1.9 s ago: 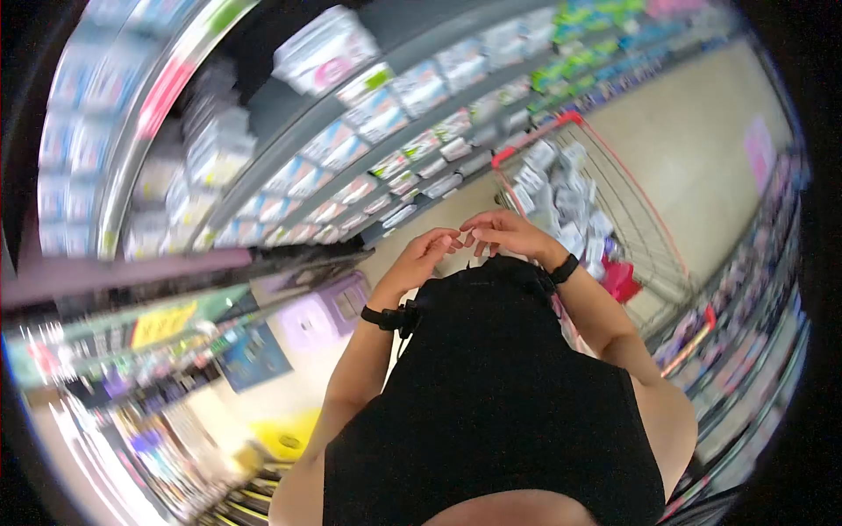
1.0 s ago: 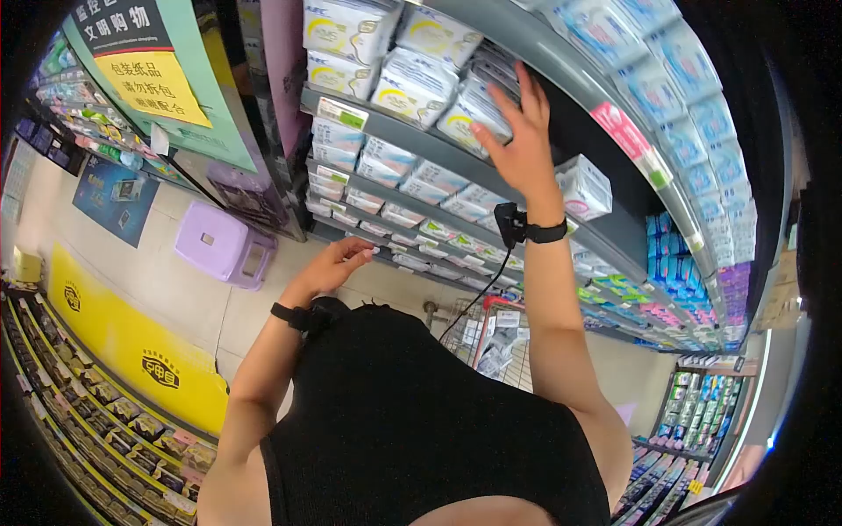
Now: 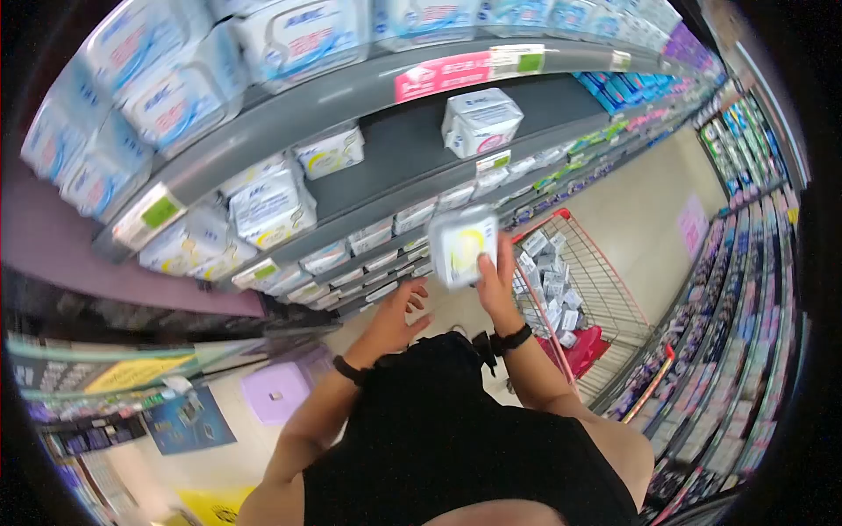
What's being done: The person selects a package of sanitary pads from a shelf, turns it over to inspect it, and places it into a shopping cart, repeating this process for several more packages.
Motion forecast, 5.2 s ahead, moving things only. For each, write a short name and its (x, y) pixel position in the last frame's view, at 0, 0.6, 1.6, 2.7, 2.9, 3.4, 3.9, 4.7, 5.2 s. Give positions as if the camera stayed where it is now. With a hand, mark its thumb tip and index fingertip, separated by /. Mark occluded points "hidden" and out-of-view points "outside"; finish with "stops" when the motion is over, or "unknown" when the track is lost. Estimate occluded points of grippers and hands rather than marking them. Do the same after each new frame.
white and yellow sanitary pad package: (464, 246) (446, 310) (578, 312) (579, 322) (581, 322) (576, 329) (584, 324) (574, 319) (596, 314)
left hand: (430, 321)/(425, 284) (462, 331)/(454, 301) (592, 316)/(585, 295) (596, 320)/(601, 291) (585, 320)/(598, 299) (585, 315)/(580, 318) (582, 309)/(581, 314) (581, 307)/(578, 300) (609, 298)/(607, 286)
right hand: (478, 256)/(485, 231) (481, 283)/(463, 291) (625, 310)/(616, 291) (625, 303)/(597, 300) (631, 301)/(611, 298) (622, 302)/(595, 310) (626, 329)/(608, 310) (626, 318)/(617, 297) (654, 319)/(632, 295)

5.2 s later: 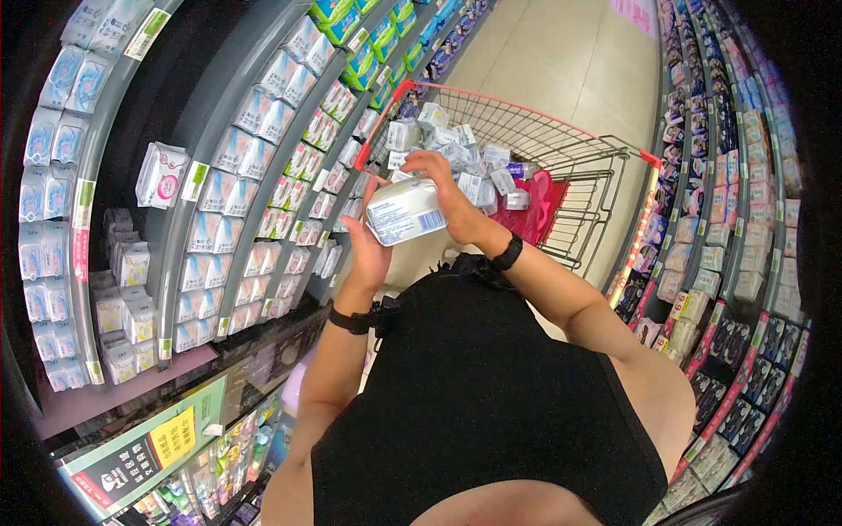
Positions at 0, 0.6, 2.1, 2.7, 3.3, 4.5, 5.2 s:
white and yellow sanitary pad package: (404, 212) (396, 220) (434, 213) (442, 215) (431, 202) (431, 190) hidden
left hand: (342, 212)/(376, 178) (342, 219)/(369, 187) (439, 242)/(399, 183) (444, 234)/(425, 187) (433, 223)/(417, 192) (377, 253)/(375, 245) (294, 302)/(296, 298)
right hand: (446, 188)/(404, 171) (401, 228)/(395, 184) (449, 217)/(434, 180) (458, 211)/(441, 189) (459, 233)/(454, 165) (435, 225)/(438, 199) (424, 236)/(425, 226)

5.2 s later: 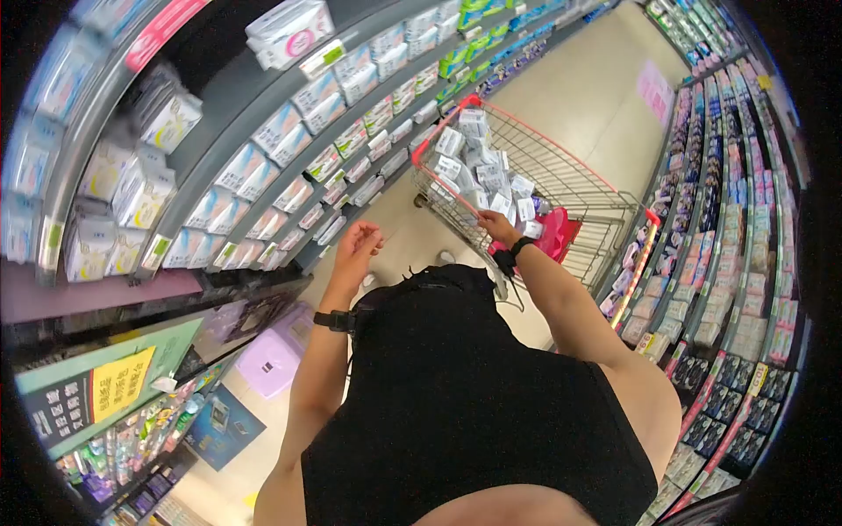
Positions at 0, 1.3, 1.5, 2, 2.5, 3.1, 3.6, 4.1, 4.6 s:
white and yellow sanitary pad package: (171, 118) (171, 118) (171, 118) (180, 109) (266, 125) (377, 256) (387, 259) (394, 280) (434, 319)
left hand: (378, 234)/(378, 231) (271, 269)/(271, 267) (266, 282)/(266, 281) (262, 312)/(263, 309) (293, 267)/(288, 260) (365, 284)/(349, 232) (389, 285)/(371, 234) (416, 303)/(383, 267) (455, 341)/(425, 316)
right hand: (476, 221)/(475, 214) (245, 177)/(239, 164) (170, 146)/(153, 131) (180, 122)/(176, 104) (257, 137)/(272, 102) (395, 223)/(374, 231) (409, 209)/(384, 232) (435, 252)/(427, 229) (465, 336)/(452, 298)

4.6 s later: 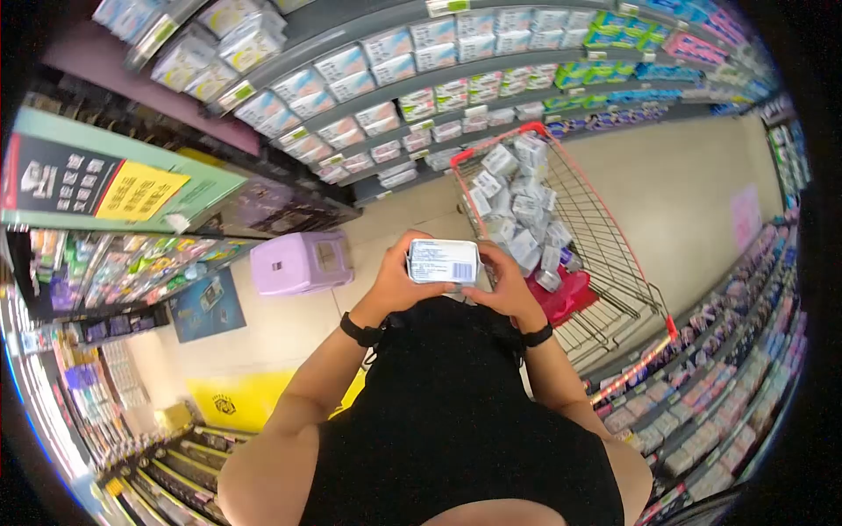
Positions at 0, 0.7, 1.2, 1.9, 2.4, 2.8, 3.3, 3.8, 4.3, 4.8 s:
white and yellow sanitary pad package: (443, 262) (419, 269) (386, 228) (281, 220) (284, 219) (287, 205) (288, 212) (325, 196) (354, 198) (367, 203)
left hand: (451, 285)/(436, 246) (417, 295)/(413, 248) (369, 241)/(346, 191) (273, 247)/(265, 190) (285, 240)/(266, 199) (262, 223)/(266, 191) (287, 221)/(284, 196) (341, 220)/(305, 180) (368, 228)/(337, 177) (380, 228)/(348, 177)
right hand: (464, 291)/(470, 247) (452, 274)/(441, 242) (402, 260)/(420, 208) (290, 233)/(303, 183) (298, 224)/(311, 197) (301, 237)/(315, 180) (275, 274)/(276, 208) outside/(416, 498) outside/(476, 517) (444, 195)/(448, 192)

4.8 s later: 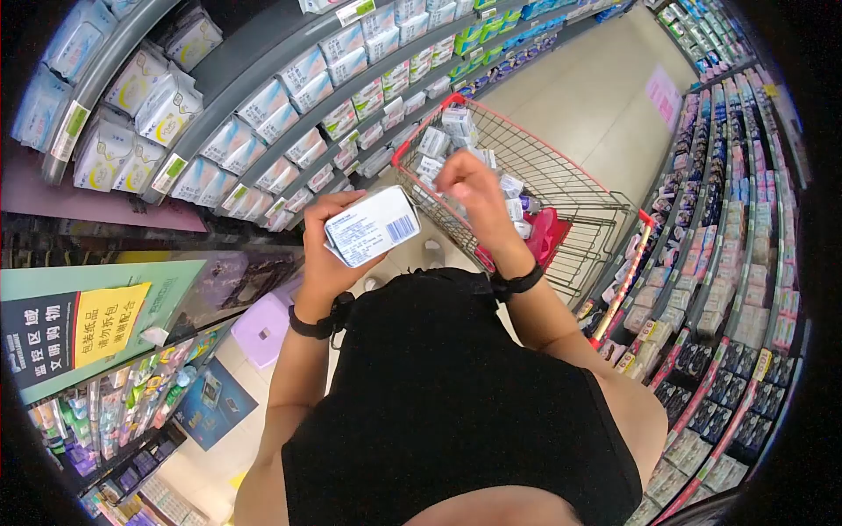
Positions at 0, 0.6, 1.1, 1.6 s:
white and yellow sanitary pad package: (372, 225) (383, 222) (370, 245) (350, 244)
left hand: (392, 244)/(345, 207) (396, 250)/(361, 200) (372, 277)/(353, 224) (293, 220)/(332, 222)
right hand: (448, 187)/(445, 184) (416, 206)/(396, 200) (394, 204)/(362, 204) (377, 202)/(344, 204)

